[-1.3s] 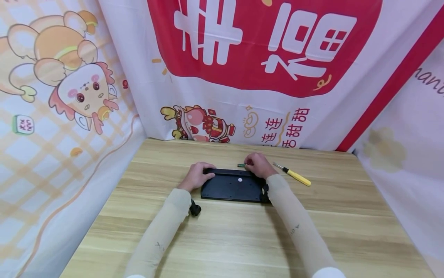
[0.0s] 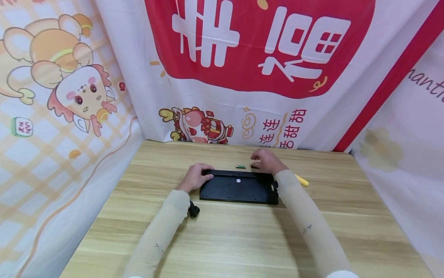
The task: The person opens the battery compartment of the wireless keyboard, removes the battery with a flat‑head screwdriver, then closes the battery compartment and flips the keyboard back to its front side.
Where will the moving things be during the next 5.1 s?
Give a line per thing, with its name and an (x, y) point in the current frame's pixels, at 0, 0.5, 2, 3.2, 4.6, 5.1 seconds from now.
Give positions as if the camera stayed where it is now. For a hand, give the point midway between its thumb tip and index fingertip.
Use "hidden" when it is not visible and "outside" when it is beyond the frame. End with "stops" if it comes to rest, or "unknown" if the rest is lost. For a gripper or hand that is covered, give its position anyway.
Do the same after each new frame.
right hand: (248, 162) (259, 162) (259, 167) (262, 173) (261, 175) (260, 176)

